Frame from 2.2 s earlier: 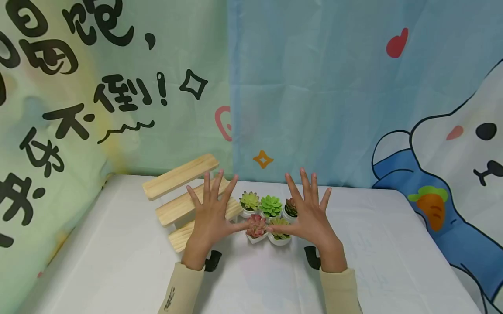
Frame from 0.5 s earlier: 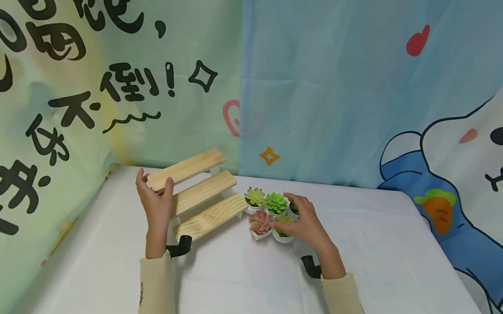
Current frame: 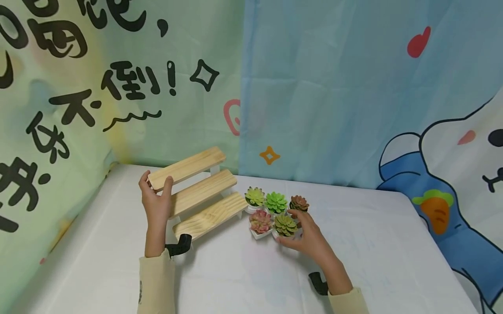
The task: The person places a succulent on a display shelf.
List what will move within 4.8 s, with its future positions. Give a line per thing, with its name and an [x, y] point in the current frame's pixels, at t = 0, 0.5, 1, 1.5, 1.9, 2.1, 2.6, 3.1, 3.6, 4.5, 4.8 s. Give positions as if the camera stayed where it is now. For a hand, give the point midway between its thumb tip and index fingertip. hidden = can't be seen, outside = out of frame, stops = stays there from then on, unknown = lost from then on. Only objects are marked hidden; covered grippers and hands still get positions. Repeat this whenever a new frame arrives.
olive-green succulent in round white pot: [285, 228] [285, 228] [285, 228] [287, 228] [291, 222] [290, 218] [283, 206] [270, 191] [250, 177] [220, 169] [214, 167]
right hand: [297, 219] [298, 223] [298, 222] [300, 222] [303, 217] [302, 213] [294, 201] [282, 187] [265, 175] [237, 167] [230, 166]

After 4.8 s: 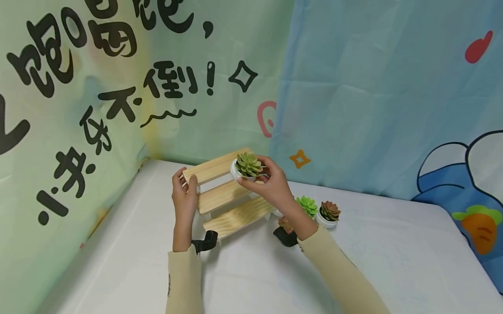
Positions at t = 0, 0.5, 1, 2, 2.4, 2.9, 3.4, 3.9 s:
olive-green succulent in round white pot: [247, 167] [236, 163] [225, 160] [217, 158] stops
right hand: [263, 167] [252, 163] [242, 160] [236, 156] [236, 157] [244, 157] [267, 161] [300, 175]

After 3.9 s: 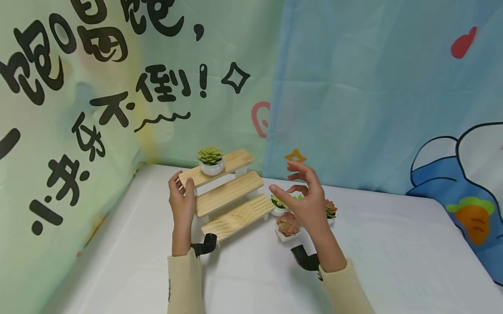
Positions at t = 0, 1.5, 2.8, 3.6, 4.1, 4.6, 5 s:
pink succulent in square white pot: [288, 227] [289, 227] [289, 215] [277, 182] [264, 167] [253, 155] [247, 153]
right hand: [295, 174] [305, 224] [304, 212] [292, 183] [281, 168] [270, 156] [264, 153]

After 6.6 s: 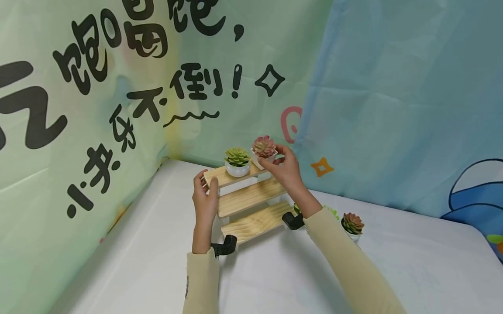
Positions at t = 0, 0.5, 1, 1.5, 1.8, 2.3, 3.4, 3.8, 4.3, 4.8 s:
red-brown succulent in round white pot: [352, 226] [352, 226] [352, 226] [352, 226] [352, 226] [352, 226] [351, 227] [358, 227] [364, 220] [355, 208]
right hand: [282, 153] [286, 155] [321, 159] [350, 165] [367, 178] [374, 204] [361, 223] [368, 223] [372, 217] [363, 205]

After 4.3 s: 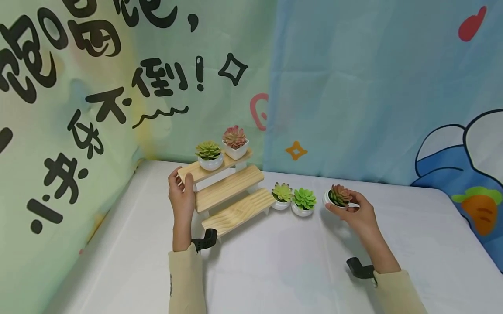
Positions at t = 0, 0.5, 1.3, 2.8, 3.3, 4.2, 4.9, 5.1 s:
red-brown succulent in round white pot: [338, 198] [326, 188] [278, 182] [220, 182] stops
right hand: [346, 194] [335, 184] [291, 180] [237, 179] [235, 179] [262, 176] [298, 180] [310, 181]

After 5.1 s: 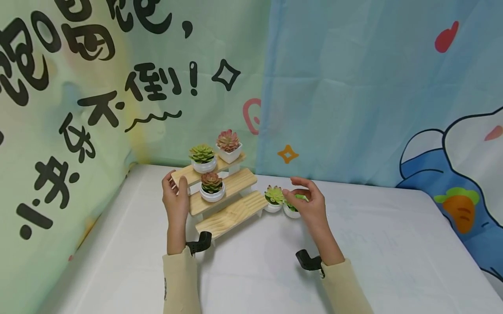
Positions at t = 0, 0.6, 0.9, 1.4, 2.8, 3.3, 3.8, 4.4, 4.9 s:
bright green succulent in round white pot: [294, 205] [294, 205] [294, 205] [296, 204] [307, 193] [301, 183] [286, 182] [264, 183] [251, 179]
right hand: [301, 183] [313, 190] [314, 196] [311, 202] [319, 189] [313, 180] [298, 180] [277, 181] [265, 176]

